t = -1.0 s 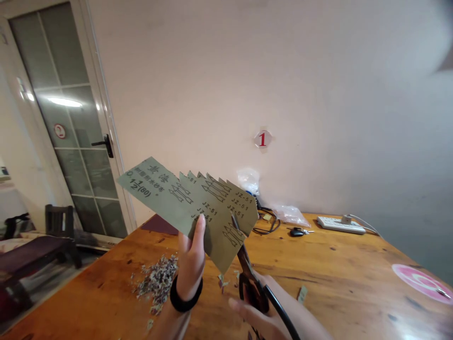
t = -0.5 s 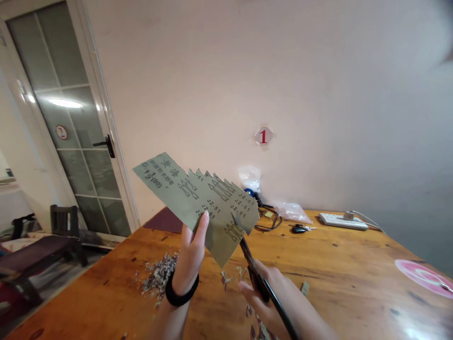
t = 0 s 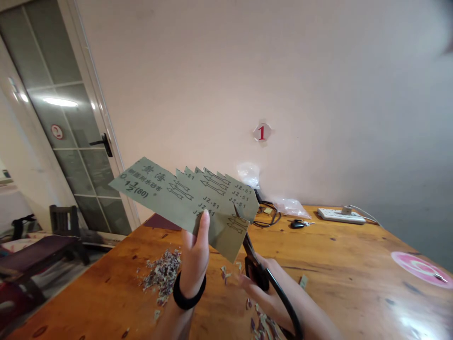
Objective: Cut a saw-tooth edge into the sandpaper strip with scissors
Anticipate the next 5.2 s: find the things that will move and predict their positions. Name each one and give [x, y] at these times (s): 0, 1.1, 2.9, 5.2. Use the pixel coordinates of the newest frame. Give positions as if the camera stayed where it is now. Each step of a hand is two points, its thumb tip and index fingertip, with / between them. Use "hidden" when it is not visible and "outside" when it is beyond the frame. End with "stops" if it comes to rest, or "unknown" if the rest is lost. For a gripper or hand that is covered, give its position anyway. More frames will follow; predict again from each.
green sandpaper sheet: [196, 199] [193, 202] [204, 227] [213, 183]
left hand: [205, 218]/[200, 208] [210, 219]/[202, 211] [233, 233]/[226, 221] [198, 207]/[198, 215]
right hand: [237, 275]/[245, 282] [237, 271]/[240, 281] [242, 256]/[250, 275] unknown

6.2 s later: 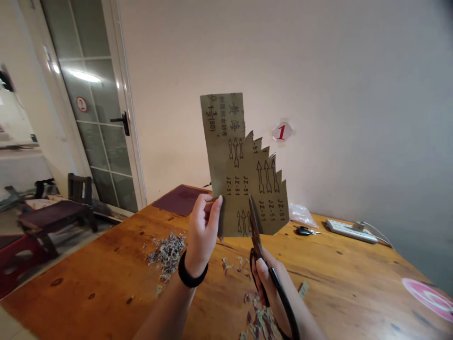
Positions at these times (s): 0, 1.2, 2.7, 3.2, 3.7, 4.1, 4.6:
green sandpaper sheet: [239, 171] [241, 176] [229, 173] [226, 171] [229, 172] [233, 178] [235, 183]
black-handled scissors: [258, 248] [254, 251] [253, 254] [250, 255] [248, 256] [246, 262] [244, 266]
left hand: [220, 199]/[219, 205] [218, 198]/[215, 207] [210, 192]/[209, 200] [208, 194]/[205, 202] [209, 195]/[205, 205] [211, 196]/[208, 205] [212, 198]/[208, 206]
right hand: [253, 257]/[247, 265] [245, 259]/[251, 277] [259, 272]/[243, 269] [258, 270]/[239, 274] [258, 277]/[240, 283] [253, 279]/[246, 296] [242, 277]/[249, 299]

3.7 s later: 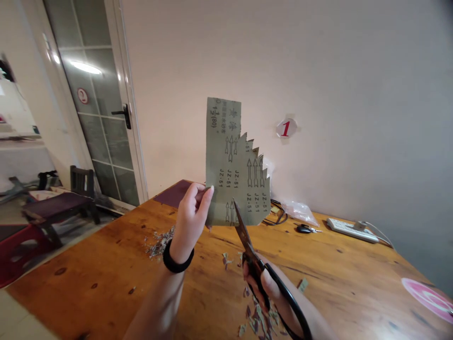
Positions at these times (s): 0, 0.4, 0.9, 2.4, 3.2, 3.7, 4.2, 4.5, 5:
green sandpaper sheet: [233, 167] [236, 173] [238, 178] [221, 158] [223, 155] [235, 167] [226, 151] [232, 157] [221, 151]
black-handled scissors: [250, 252] [248, 258] [246, 261] [261, 251] [263, 249] [270, 245] [269, 245] [271, 244] [273, 241]
left hand: [211, 190]/[207, 199] [213, 191]/[210, 200] [215, 193]/[211, 201] [212, 193]/[207, 207] [220, 191]/[213, 206] [227, 191]/[219, 204] [231, 198]/[223, 201] [230, 202]/[223, 207] [234, 199]/[223, 204]
right hand: [260, 272]/[241, 278] [255, 275]/[247, 290] [245, 273]/[250, 294] [267, 267]/[249, 267] [263, 258]/[255, 278] [278, 256]/[259, 273] [266, 249]/[265, 270] [271, 251]/[266, 273] [268, 249]/[266, 270]

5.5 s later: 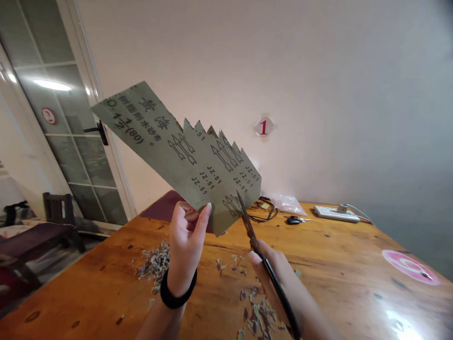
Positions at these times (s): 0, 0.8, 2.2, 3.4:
green sandpaper sheet: [195, 162] [195, 166] [212, 168] [239, 183]
black-handled scissors: [254, 243] [254, 241] [301, 230] [273, 241]
left hand: [211, 204]/[202, 210] [212, 204]/[205, 205] [226, 211]/[218, 214] [234, 211]/[226, 218]
right hand: [245, 251]/[255, 269] [243, 247]/[255, 267] [264, 229]/[275, 243] [260, 234]/[267, 234]

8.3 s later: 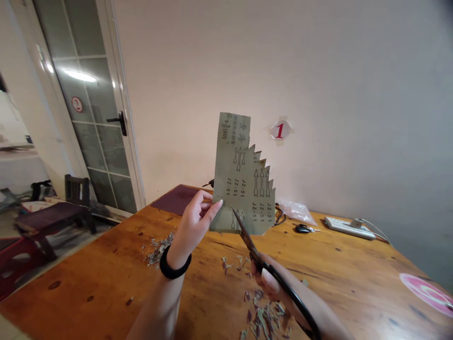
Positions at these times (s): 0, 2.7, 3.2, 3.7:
green sandpaper sheet: [242, 178] [227, 160] [228, 161] [233, 165]
black-handled scissors: [254, 253] hidden hidden [265, 255]
left hand: [221, 202]/[214, 207] [225, 206]/[216, 218] [223, 206]/[214, 216] [223, 204]/[215, 213]

